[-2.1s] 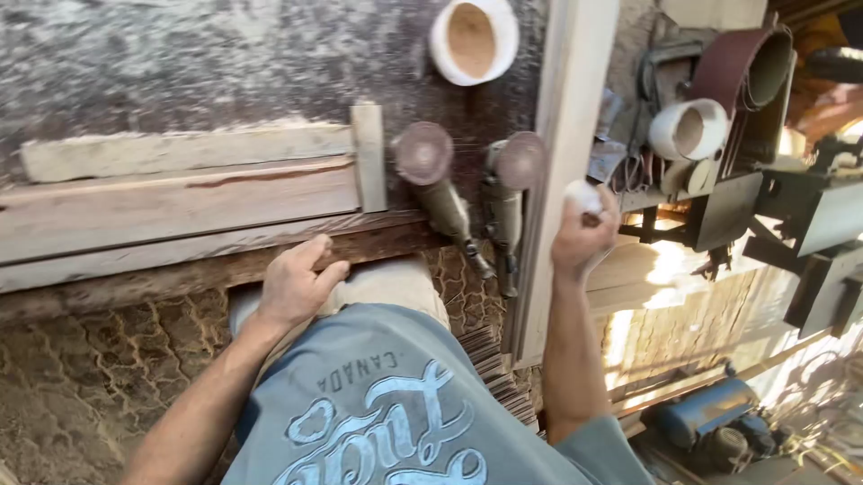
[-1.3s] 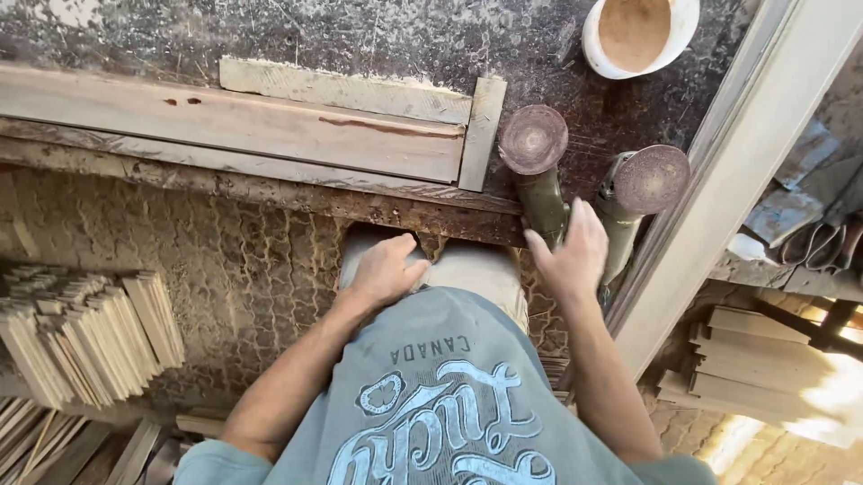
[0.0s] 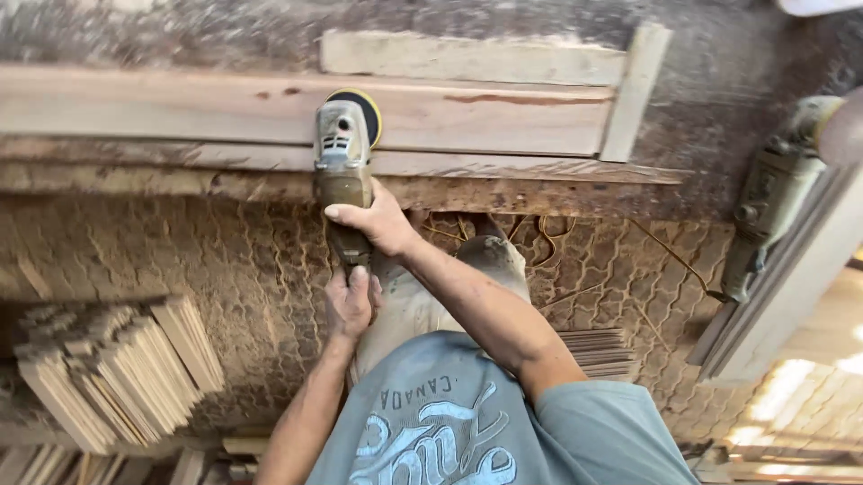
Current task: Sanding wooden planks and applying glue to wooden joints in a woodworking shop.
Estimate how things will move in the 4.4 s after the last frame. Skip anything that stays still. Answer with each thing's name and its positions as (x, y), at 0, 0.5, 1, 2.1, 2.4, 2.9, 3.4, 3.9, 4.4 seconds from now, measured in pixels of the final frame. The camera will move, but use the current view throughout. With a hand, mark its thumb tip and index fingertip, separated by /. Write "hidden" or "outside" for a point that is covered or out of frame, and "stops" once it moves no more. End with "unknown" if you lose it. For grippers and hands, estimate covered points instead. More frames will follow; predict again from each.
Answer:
olive disc sander with yellow-rimmed pad: (344, 178) (580, 164) (614, 158) (239, 145) (146, 157) (447, 171) (432, 168) outside outside
left hand: (358, 265)/(376, 287) (513, 257)/(502, 274) (542, 250)/(521, 267) (290, 246)/(306, 268) (217, 251)/(250, 281) (418, 256)/(412, 260) (408, 242)/(395, 256) (86, 229)/(115, 250) (70, 246)/(111, 277)
right hand: (326, 213)/(340, 191) (503, 200)/(513, 173) (533, 194)/(543, 165) (238, 196)/(257, 165) (171, 207)/(200, 180) (413, 200)/(425, 179) (432, 181)/(436, 170) outside/(17, 157) (10, 202)/(48, 180)

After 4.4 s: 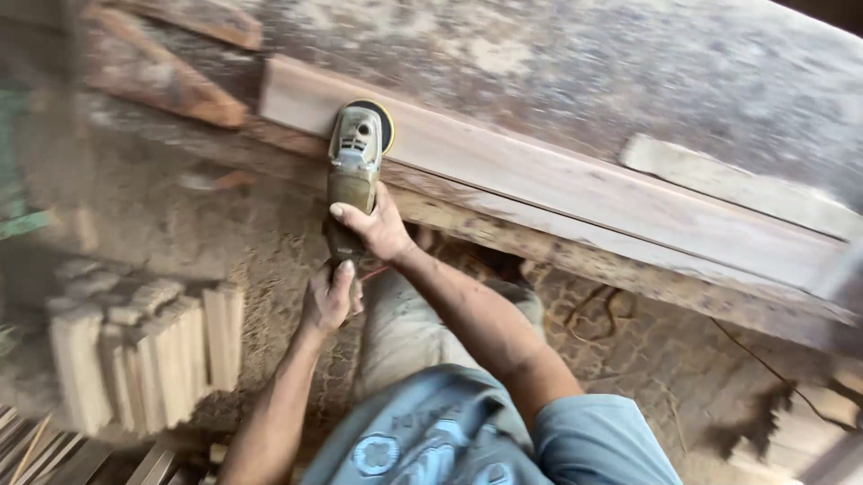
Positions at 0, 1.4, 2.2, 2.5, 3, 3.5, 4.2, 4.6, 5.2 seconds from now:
olive disc sander with yellow-rimmed pad: (353, 179) (353, 179) (632, 269) (778, 313) (457, 221) (287, 198) (760, 328) (731, 380) (759, 414)
left hand: (347, 258)/(358, 294) (348, 256)/(362, 279) (615, 346)/(583, 338) (750, 372)/(693, 354) (428, 299)/(427, 311) (295, 276)/(313, 298) (734, 400)/(682, 376) (662, 447)/(652, 416) outside/(742, 473)
right hand: (327, 209)/(347, 193) (309, 213)/(320, 184) (624, 294)/(624, 272) (782, 320)/(768, 315) (425, 250)/(422, 236) (244, 239)/(269, 212) (766, 342)/(751, 340) (732, 409)/(729, 409) outside/(779, 484)

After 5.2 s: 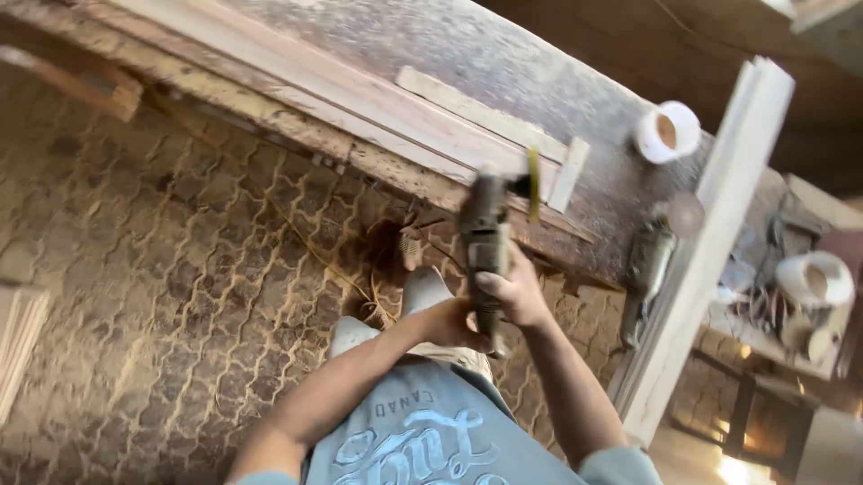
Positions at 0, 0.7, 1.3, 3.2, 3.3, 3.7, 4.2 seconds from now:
olive disc sander with yellow-rimmed pad: (487, 245) (614, 207) (619, 192) (617, 205) stops
pinkish wooden plank with dark streak: (344, 92) (371, 104) (364, 81) hidden outside outside hidden
left hand: (489, 351)/(491, 319) (415, 117)/(385, 98) (416, 91)/(376, 102) unknown
right hand: (469, 277)/(472, 246) (596, 209)/(628, 203) (600, 195)/(635, 184) (314, 324)/(314, 333) (283, 329)/(285, 339) (305, 345)/(311, 350) (379, 364)/(381, 366)

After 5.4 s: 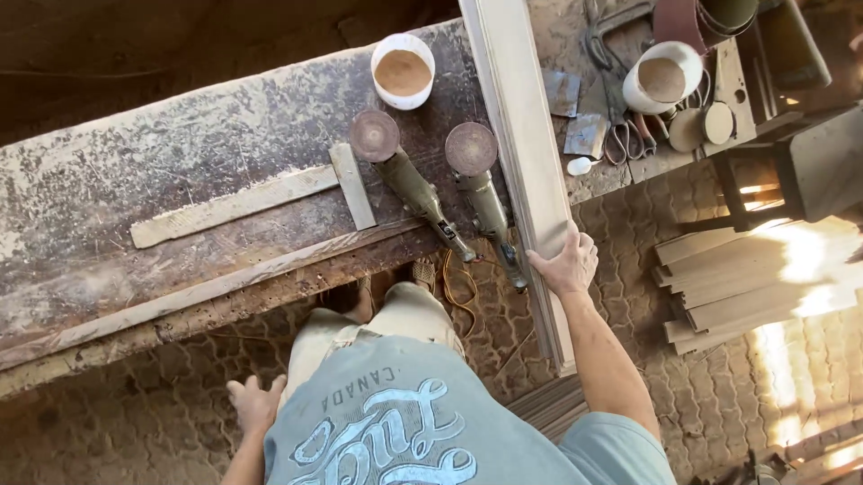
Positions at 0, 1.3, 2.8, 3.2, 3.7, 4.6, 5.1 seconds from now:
olive disc sander with yellow-rimmed pad: (406, 179) (406, 179) (406, 179) (406, 179) (396, 171) (219, 309) (175, 305)
pale wooden plank: (530, 141) (106, 292) (156, 280) (133, 279) (143, 285) stops
left hand: (283, 376)/(256, 379) (180, 381)/(174, 380) (107, 296)/(86, 294) (212, 300)/(191, 293) (324, 344)/(312, 339) (249, 390)/(257, 394) (196, 363)/(226, 386)
right hand: (532, 255)/(573, 222) (243, 289)/(202, 261) (265, 262)/(249, 235) (307, 293)/(306, 274) (395, 204)/(412, 170) (211, 324)/(212, 312) (161, 336)/(180, 316)

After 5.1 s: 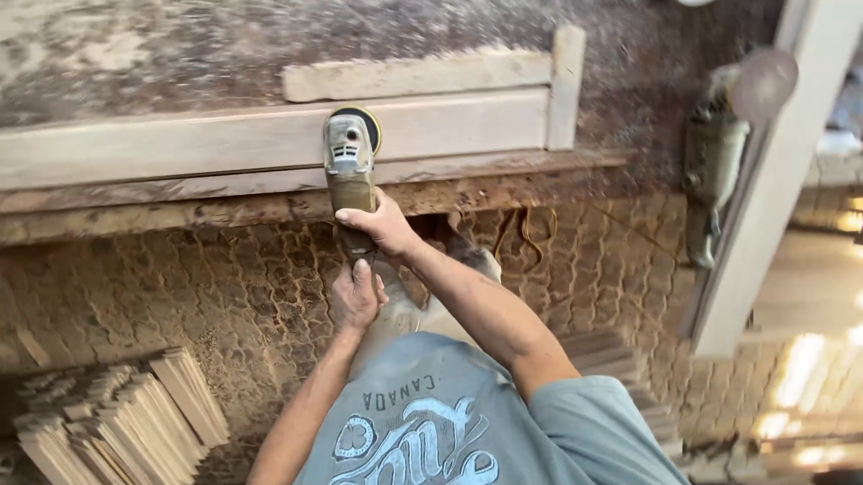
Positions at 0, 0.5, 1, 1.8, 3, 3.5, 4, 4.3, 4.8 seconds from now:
olive disc sander with yellow-rimmed pad: (351, 182) (463, 162) (505, 165) outside (433, 188) (51, 216) (3, 233) (258, 198) (397, 194)
left hand: (361, 255)/(381, 285) (448, 240)/(444, 262) (471, 239)/(457, 242) outside/(9, 285) (399, 252)/(396, 260) (98, 281)/(137, 299) (52, 299)/(98, 319) (272, 272)/(281, 292) (378, 264)/(383, 266)
right hand: (337, 217)/(349, 195) (430, 195)/(443, 171) (488, 173)/(488, 167) outside (425, 200)/(426, 190) (30, 257)/(44, 237) outside/(8, 253) (227, 224)/(243, 209) (385, 201)/(384, 199)

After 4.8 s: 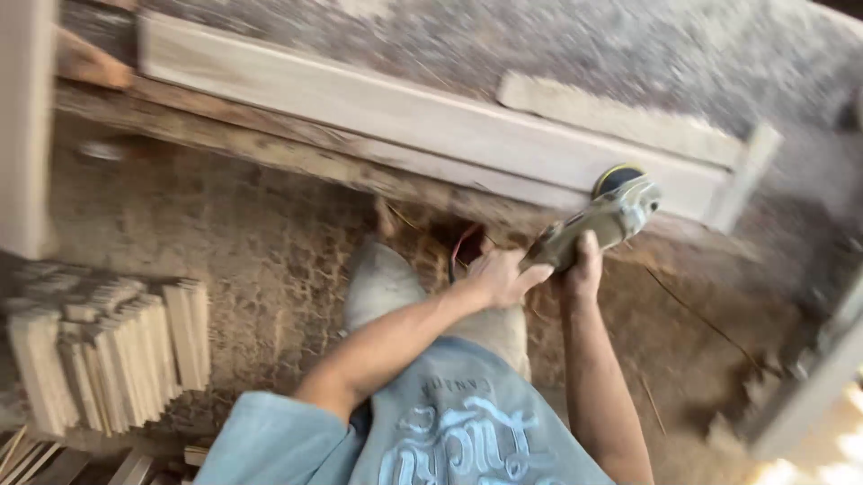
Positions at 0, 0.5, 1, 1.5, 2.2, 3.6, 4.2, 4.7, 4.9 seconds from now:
olive disc sander with yellow-rimmed pad: (600, 222) (184, 127) (270, 142) (195, 129) (204, 142) (363, 261) (641, 227) (815, 225) (829, 230)
left hand: (549, 278)/(526, 278) (205, 199)/(234, 223) (248, 208)/(262, 229) (207, 212)/(226, 239) (212, 221)/(239, 243) (434, 344)/(422, 330) (565, 322)/(557, 296) (511, 144)/(477, 118) (514, 169)/(476, 147)
right hand: (588, 224)/(576, 221) (151, 166)/(161, 148) (227, 163)/(240, 153) (135, 160)/(159, 151) (161, 175)/(191, 158) (370, 294)/(378, 259) (606, 258)/(633, 232) (769, 244)/(827, 240) (786, 251)/(839, 243)

